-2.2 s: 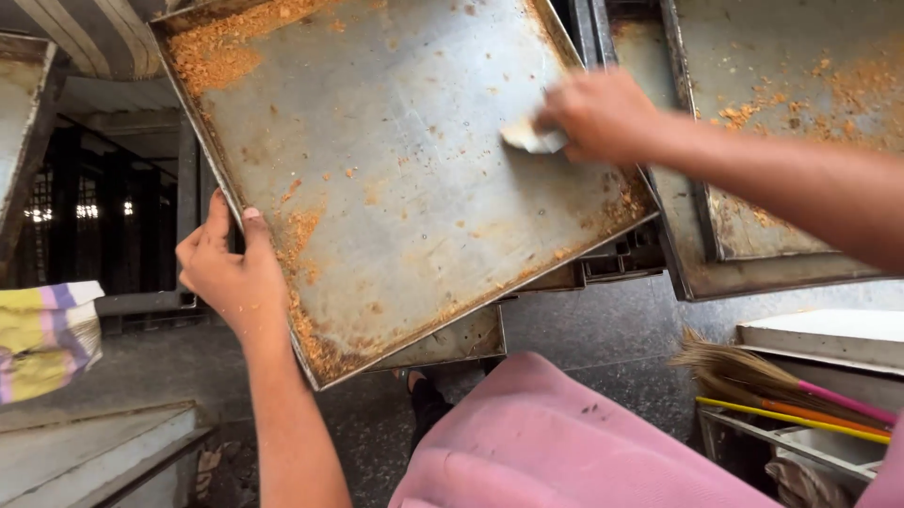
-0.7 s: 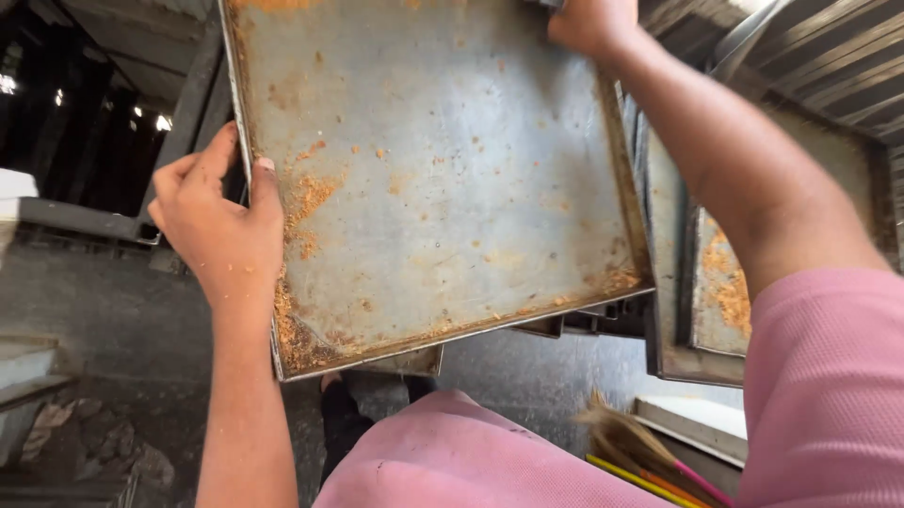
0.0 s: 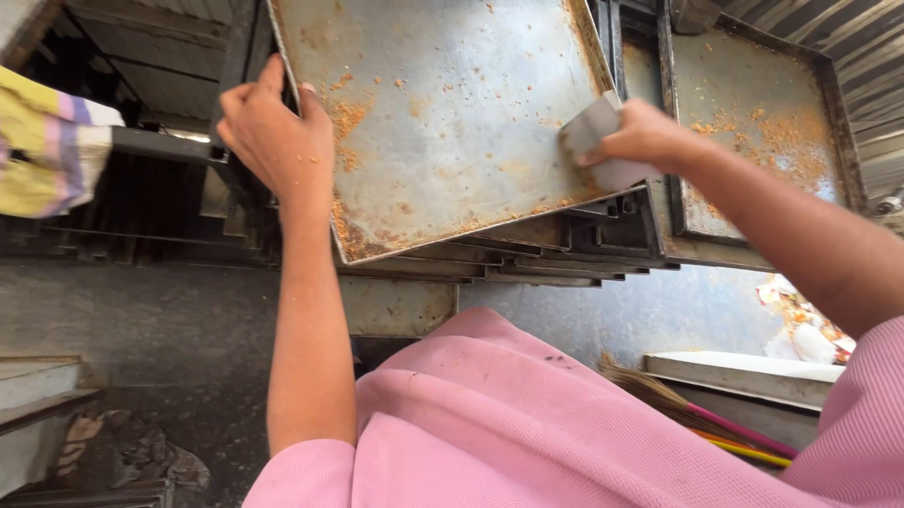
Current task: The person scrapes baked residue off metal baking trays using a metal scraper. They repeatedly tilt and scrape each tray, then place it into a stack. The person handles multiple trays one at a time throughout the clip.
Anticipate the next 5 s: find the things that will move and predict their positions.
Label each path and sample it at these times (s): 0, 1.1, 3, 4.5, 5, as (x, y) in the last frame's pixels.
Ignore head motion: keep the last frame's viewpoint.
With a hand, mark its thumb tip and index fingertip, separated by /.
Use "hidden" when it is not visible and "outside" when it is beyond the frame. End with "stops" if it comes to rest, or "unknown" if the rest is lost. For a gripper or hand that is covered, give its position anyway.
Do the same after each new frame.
square metal baking tray: (452, 85) (459, 70) (451, 42) (479, 61) (482, 53)
flat metal scraper: (600, 144) (471, 15) outside outside outside
left hand: (304, 92)/(275, 61) (307, 96)/(278, 71) (309, 71)/(292, 49) (315, 67)/(299, 49) (308, 59)/(293, 49)
right hand: (580, 162)/(597, 137) (462, 64)/(462, 7) outside outside outside

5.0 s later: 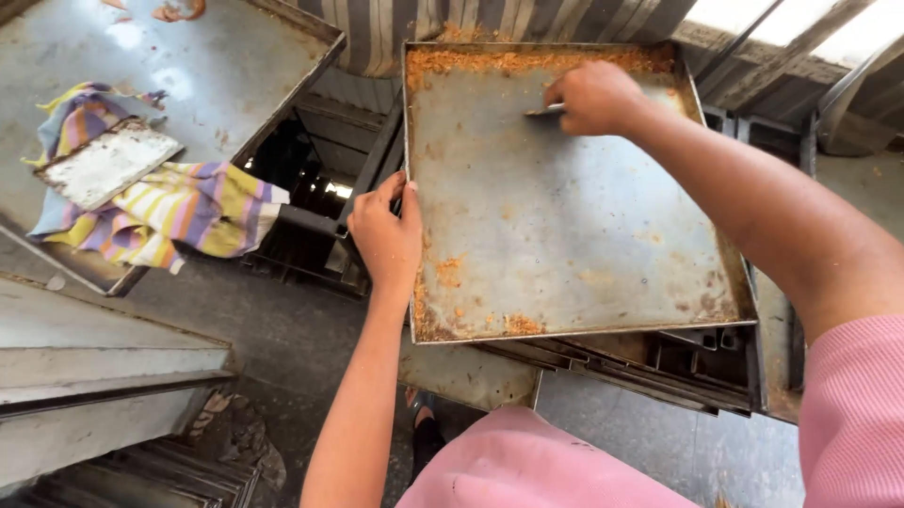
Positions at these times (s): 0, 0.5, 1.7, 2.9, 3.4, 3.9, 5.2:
square metal baking tray: (562, 190) (570, 186) (543, 217) (536, 241) (540, 249) (533, 237) (554, 229)
flat metal scraper: (548, 110) (556, 72) (622, 317) (577, 135) hidden hidden (495, 230)
left hand: (414, 186)/(406, 175) (413, 191)/(403, 179) (419, 217)/(414, 196) (425, 226)/(400, 193) (418, 224)/(400, 193) (416, 208)/(405, 182) (399, 204)/(399, 193)
right hand: (575, 114)/(549, 101) (565, 105)/(565, 81) (629, 333)/(621, 313) (583, 140)/(579, 119) (453, 164)/(458, 157) (596, 105)/(600, 101) (513, 241)/(515, 241)

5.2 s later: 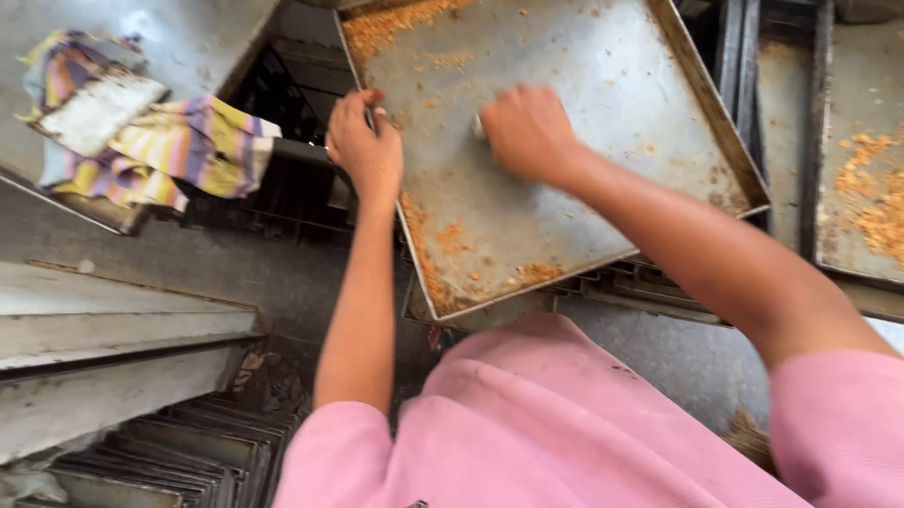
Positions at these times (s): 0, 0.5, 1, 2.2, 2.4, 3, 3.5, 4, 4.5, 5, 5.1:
square metal baking tray: (544, 120) (536, 115) (529, 117) (531, 122) (528, 127) (516, 112) (523, 96) (511, 92) (573, 69) (830, 70) outside
flat metal scraper: (482, 127) (601, 214) (567, 193) (530, 262) (646, 204) (668, 148) (456, 193) (722, 145) (827, 275) outside outside
left hand: (382, 117)/(381, 105) (378, 109)/(379, 96) (380, 108)/(381, 96) (380, 97)/(376, 86) (380, 95)/(378, 84) (383, 91)/(384, 81) (376, 77)/(375, 66) (419, 136)/(397, 133) (469, 145)/(448, 80) (718, 244)/(680, 131) outside
right hand: (501, 136)/(503, 136) (620, 231)/(575, 206) (593, 219)/(564, 188) (575, 277)/(542, 259) (678, 213)/(640, 195) (688, 160)/(665, 151) (481, 212)/(481, 200) (715, 116)/(720, 111) (861, 249)/(859, 234) outside outside

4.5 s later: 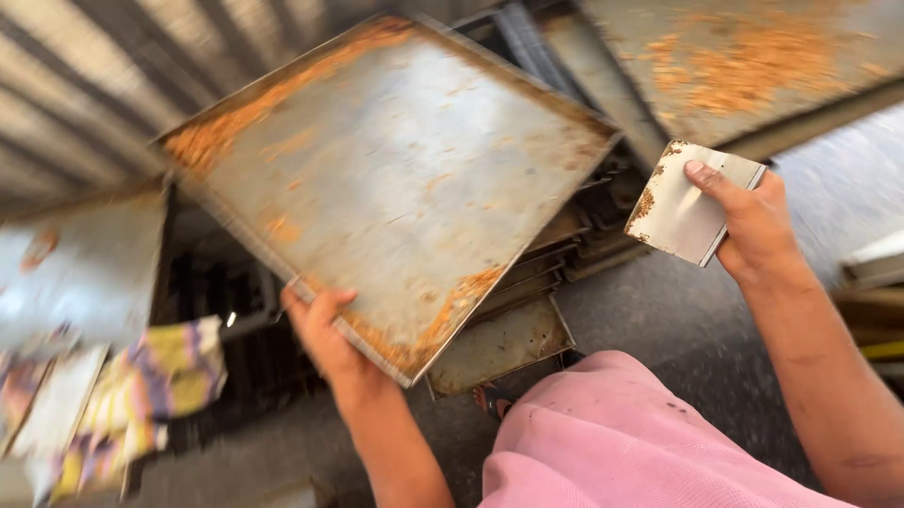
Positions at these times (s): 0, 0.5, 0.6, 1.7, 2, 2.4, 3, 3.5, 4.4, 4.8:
square metal baking tray: (388, 190) (523, 112) (658, 16) outside outside outside outside outside outside outside
flat metal scraper: (692, 202) (903, 192) outside outside outside outside outside outside outside outside
left hand: (344, 295)/(305, 257) (538, 273)/(442, 224) (641, 178)/(550, 103) outside outside outside outside outside outside outside
right hand: (694, 171)/(690, 156) outside outside outside outside outside outside outside outside unknown

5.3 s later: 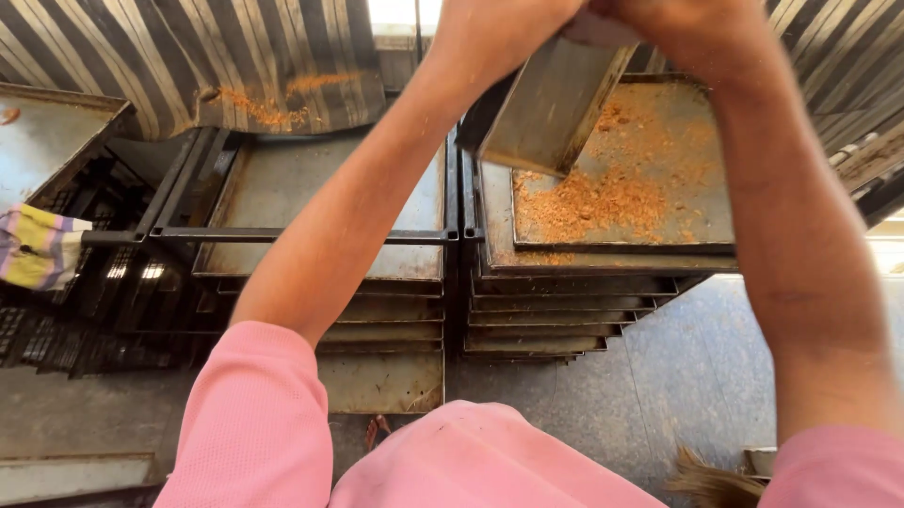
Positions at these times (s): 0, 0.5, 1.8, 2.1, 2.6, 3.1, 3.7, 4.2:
square metal baking tray: (558, 63) (554, 52) (574, 65) (562, 72) (534, 90) (540, 74) (576, 59) (594, 52)
flat metal scraper: (596, 25) (574, 120) (557, 192) (518, 223) (542, 209) (539, 208) (581, 186) (582, 159)
right hand: (590, 28)/(601, 1) (558, 104)/(560, 88) (554, 169)/(551, 159) (518, 190)/(512, 178) (529, 190)/(529, 178) (535, 189)/(541, 178) (557, 185)/(558, 184) (576, 183)/(583, 183)

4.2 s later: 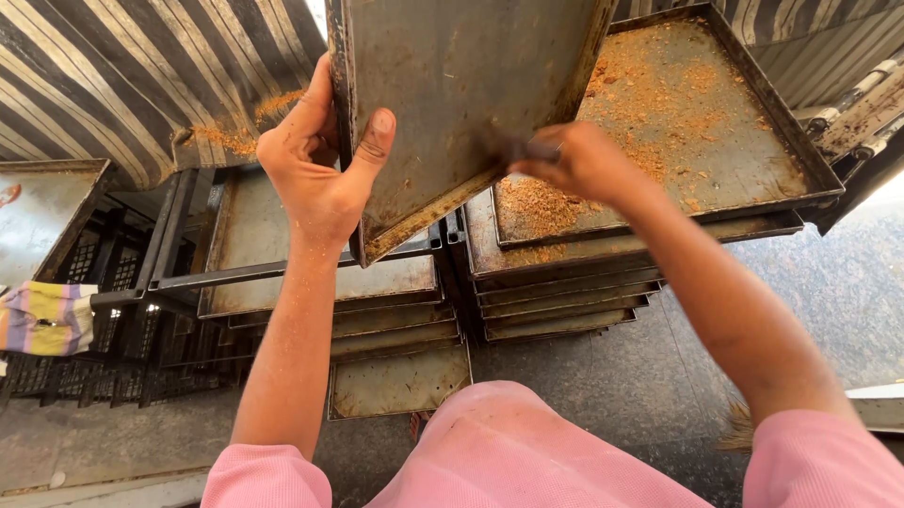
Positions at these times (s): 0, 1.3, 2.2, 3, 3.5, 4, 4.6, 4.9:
square metal baking tray: (459, 63) (458, 1) (420, 20) outside outside (429, 3) outside outside
flat metal scraper: (520, 150) (540, 140) (563, 133) outside outside (388, 140) (582, 4) (639, 10)
left hand: (387, 113)/(335, 45) (372, 109)/(320, 54) (339, 167)/(297, 104) (317, 167)/(280, 76) (338, 27)/outside outside (379, 6)/outside (339, 5)/outside
right hand: (515, 176)/(527, 173) (570, 147)/(567, 144) (553, 126)/(553, 130) outside unknown

